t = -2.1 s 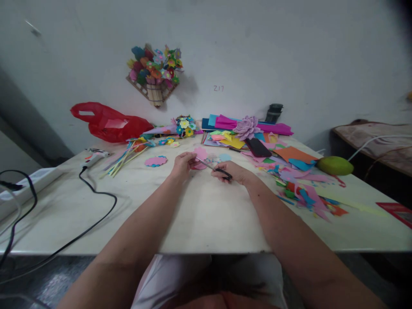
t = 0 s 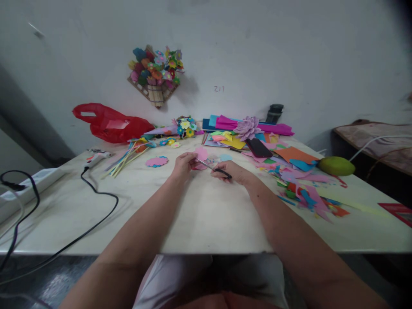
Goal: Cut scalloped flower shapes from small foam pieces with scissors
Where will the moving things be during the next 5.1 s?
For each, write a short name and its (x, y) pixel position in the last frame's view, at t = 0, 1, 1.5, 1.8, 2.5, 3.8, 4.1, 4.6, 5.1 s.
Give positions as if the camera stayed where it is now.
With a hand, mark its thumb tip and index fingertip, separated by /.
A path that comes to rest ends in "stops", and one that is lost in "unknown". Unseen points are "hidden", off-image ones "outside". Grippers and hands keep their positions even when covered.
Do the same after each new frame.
black-handled scissors: (213, 169) (213, 169) (214, 169) (213, 169) (212, 168) (223, 156) stops
pink scalloped foam flower: (201, 154) (200, 153) (200, 153) (200, 153) (199, 154) (206, 154) (210, 157) (211, 166) (209, 164)
left hand: (198, 154)/(195, 156) (197, 153)/(195, 156) (197, 154)/(195, 155) (198, 153)/(195, 156) (197, 153)/(194, 156) (204, 156)/(199, 156) (209, 159)/(204, 159) (214, 168)/(211, 166) (213, 162)/(209, 165)
right hand: (209, 176)/(212, 176) (211, 173)/(213, 176) (211, 174)/(213, 176) (211, 175)/(211, 175) (210, 174)/(209, 174) (213, 162)/(218, 158) (211, 158)/(217, 154) stops

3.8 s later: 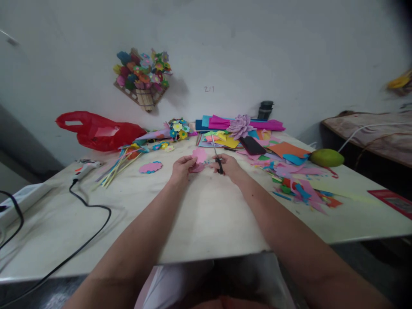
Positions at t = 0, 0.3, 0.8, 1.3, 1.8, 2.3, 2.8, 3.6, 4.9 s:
black-handled scissors: (217, 157) (216, 155) (216, 155) (217, 154) (215, 154) (209, 162) (208, 163) (206, 163) (204, 162)
pink scalloped foam flower: (200, 156) (205, 159) (206, 168) (204, 166) (203, 166) (199, 163) stops
left hand: (198, 158)/(193, 159) (203, 161)/(199, 162) (209, 170)/(206, 168) (207, 164)/(204, 167) (205, 162)/(203, 166) (201, 157)/(196, 162) (200, 157)/(194, 163) (199, 157)/(196, 160) (198, 157)/(194, 158)
right hand: (208, 164)/(213, 159) (206, 160)/(212, 156) (207, 161)/(211, 154) (208, 161)/(212, 155) (208, 160)/(210, 156) (204, 168)/(207, 168) (204, 170)/(207, 168) (203, 174)/(207, 169) (203, 171)/(205, 165)

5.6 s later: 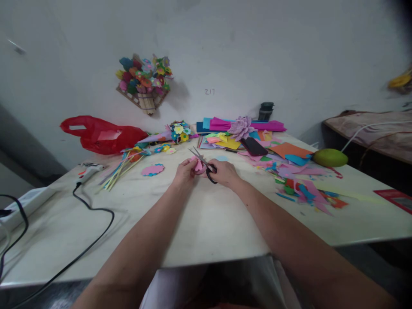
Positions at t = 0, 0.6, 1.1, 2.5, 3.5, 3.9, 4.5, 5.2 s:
black-handled scissors: (205, 164) (205, 164) (205, 164) (207, 161) (218, 158) (217, 159) (218, 158) (213, 162)
left hand: (199, 159)/(197, 159) (199, 159)/(196, 160) (199, 159)/(196, 160) (199, 157)/(196, 161) (207, 165)/(203, 166) (206, 165)/(202, 166) (205, 161)/(205, 165) (202, 162)/(198, 162)
right hand: (204, 172)/(207, 166) (204, 172)/(207, 166) (204, 172)/(207, 165) (205, 169)/(207, 165) (209, 164)/(213, 158) (208, 165)/(213, 160) (209, 164)/(213, 158) (208, 168)/(209, 165)

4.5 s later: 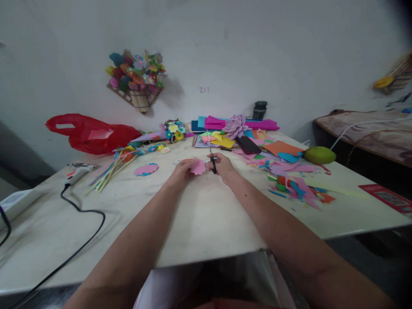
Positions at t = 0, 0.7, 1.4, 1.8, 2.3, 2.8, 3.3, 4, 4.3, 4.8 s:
black-handled scissors: (212, 157) (208, 161) (205, 164) (205, 166) stops
pink scalloped foam flower: (198, 167) (192, 161) (190, 161) (190, 162) (190, 164) stops
left hand: (199, 160)/(200, 163) (196, 161)/(193, 161) (195, 160)/(190, 163) (195, 162)/(191, 164) stops
right hand: (203, 163)/(208, 157) (202, 167)/(204, 164) (204, 168)/(205, 173) (204, 170)/(205, 175) (204, 172)/(205, 176) stops

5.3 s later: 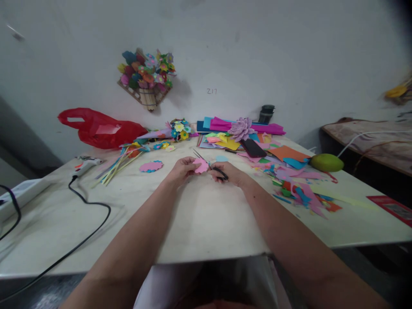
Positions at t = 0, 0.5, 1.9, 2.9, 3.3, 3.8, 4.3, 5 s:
black-handled scissors: (209, 165) (210, 165) (210, 166) (216, 158) (214, 159) (215, 158) (213, 159) (209, 164)
right hand: (207, 173)/(208, 174) (207, 172)/(210, 173) (207, 175)/(209, 174) (211, 166)/(212, 161) (207, 168)/(209, 160) (207, 166)/(211, 159) (207, 165)/(209, 163) (205, 166)/(207, 172)

